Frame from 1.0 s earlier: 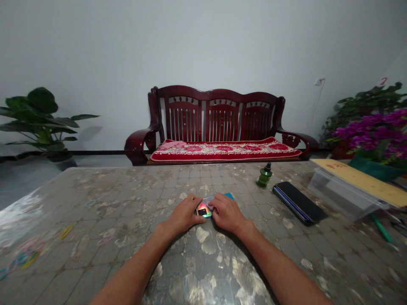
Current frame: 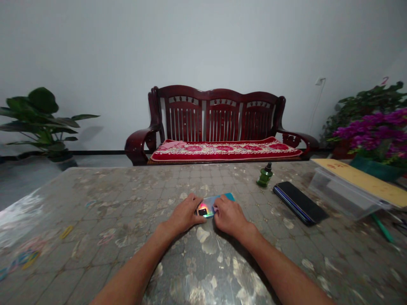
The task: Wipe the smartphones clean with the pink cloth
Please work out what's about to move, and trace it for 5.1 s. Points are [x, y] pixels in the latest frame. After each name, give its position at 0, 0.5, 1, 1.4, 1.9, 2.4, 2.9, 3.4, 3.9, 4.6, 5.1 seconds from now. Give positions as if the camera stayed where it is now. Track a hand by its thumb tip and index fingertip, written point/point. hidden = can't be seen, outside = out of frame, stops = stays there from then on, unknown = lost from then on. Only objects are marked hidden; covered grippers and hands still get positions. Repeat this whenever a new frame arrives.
iridescent blue smartphone: [213, 205] [214, 205] [214, 206] [215, 206] [214, 205] [214, 205] [216, 208] [222, 205] [222, 203] [223, 206] [223, 207]
pink cloth: [215, 209] [217, 206] [219, 203] [226, 197] [223, 194] [219, 195] [218, 198] [215, 211] [216, 216] [225, 211] [223, 206]
left hand: [203, 218]/[204, 206] [203, 218]/[204, 205] [203, 218]/[204, 205] [204, 218]/[204, 204] [203, 218]/[204, 204] [206, 219]/[204, 205] [216, 226]/[206, 212] [213, 223]/[209, 223] [211, 220]/[207, 223] [207, 221]/[208, 225] [221, 226]/[211, 221]
right hand: [220, 210]/[217, 208] [221, 207]/[218, 207] [223, 205]/[220, 205] [228, 200]/[225, 199] [226, 197]/[221, 196] [222, 197]/[216, 198] [221, 199]/[216, 200] [219, 212]/[215, 214] [220, 217]/[216, 220] [224, 214]/[225, 217] [225, 206]/[222, 208]

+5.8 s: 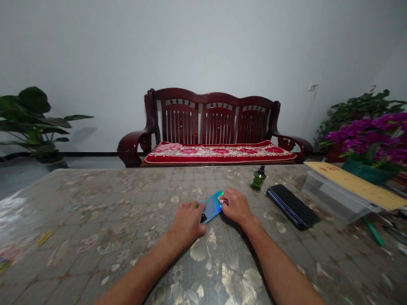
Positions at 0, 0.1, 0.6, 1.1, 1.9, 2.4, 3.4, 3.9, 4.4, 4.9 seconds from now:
iridescent blue smartphone: [214, 207] [211, 207] [204, 209] [205, 210] [206, 208] [206, 208] [207, 201] [202, 204] [199, 189] [184, 184]
pink cloth: [223, 201] [221, 199] [216, 202] [212, 204] [220, 199] [219, 201] [224, 191] [223, 191] [224, 188] [223, 180]
left hand: [202, 224]/[205, 212] [195, 223]/[203, 210] [183, 222]/[201, 208] [194, 221]/[201, 210] [194, 221]/[201, 211] [193, 219]/[202, 209] [190, 203]/[195, 197] [186, 193]/[188, 195] [170, 166]/[189, 161] [175, 175]/[187, 169]
right hand: [224, 200]/[221, 201] [223, 200]/[220, 201] [219, 203]/[214, 204] [217, 205]/[211, 204] [223, 202]/[217, 201] [221, 202]/[215, 201] [223, 190]/[219, 191] [218, 193]/[218, 193] [216, 184]/[220, 189] [224, 174]/[218, 179]

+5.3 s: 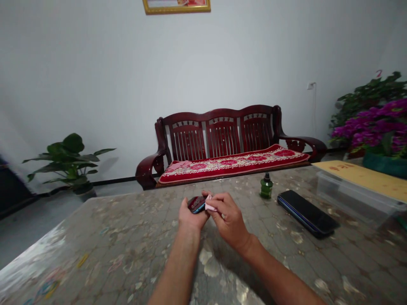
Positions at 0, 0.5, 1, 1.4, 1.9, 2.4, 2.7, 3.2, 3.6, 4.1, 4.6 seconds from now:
iridescent blue smartphone: [198, 204] [204, 209] [210, 214] [219, 220] [221, 222] [198, 210] [201, 210] [214, 208] [261, 196] [299, 202] [296, 202]
pink cloth: [210, 203] [204, 213] [209, 220] [213, 213] [218, 209] [218, 232] [222, 241] [222, 241] [222, 241] [223, 240] [236, 218]
right hand: [211, 208]/[203, 205] [211, 215]/[200, 214] [215, 222]/[207, 226] [216, 215]/[211, 217] [222, 211]/[216, 213] [221, 234]/[217, 235] [219, 226]/[216, 218] [211, 238]/[217, 201] [265, 217]/[266, 190] [304, 213]/[303, 190] [304, 216]/[302, 193]

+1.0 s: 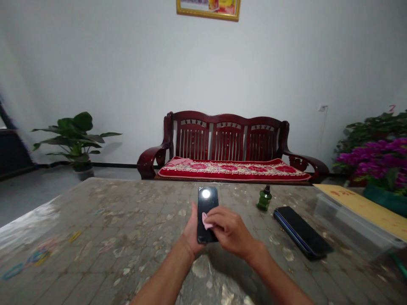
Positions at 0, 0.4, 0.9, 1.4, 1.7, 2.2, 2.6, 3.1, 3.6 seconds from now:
iridescent blue smartphone: [207, 214] [215, 222] [217, 225] [196, 208] [199, 209] [212, 210] [259, 207] [296, 220] [292, 219]
pink cloth: [207, 220] [212, 214] [217, 211] [212, 234] [214, 244] [214, 244] [214, 244] [215, 243] [231, 224]
left hand: [198, 201]/[219, 205] [205, 207]/[220, 214] [207, 209]/[225, 222] [185, 201]/[206, 201] [189, 202]/[205, 199] [207, 205]/[222, 205] [225, 214]/[227, 209] [208, 244]/[213, 234] [226, 222]/[229, 222]
right hand: [212, 223]/[204, 225] [214, 216]/[209, 217] [221, 214]/[214, 214] [215, 236]/[210, 237] [214, 228]/[212, 220] [204, 238]/[216, 204] [261, 229]/[265, 202] [299, 232]/[302, 210] [299, 235]/[300, 212]

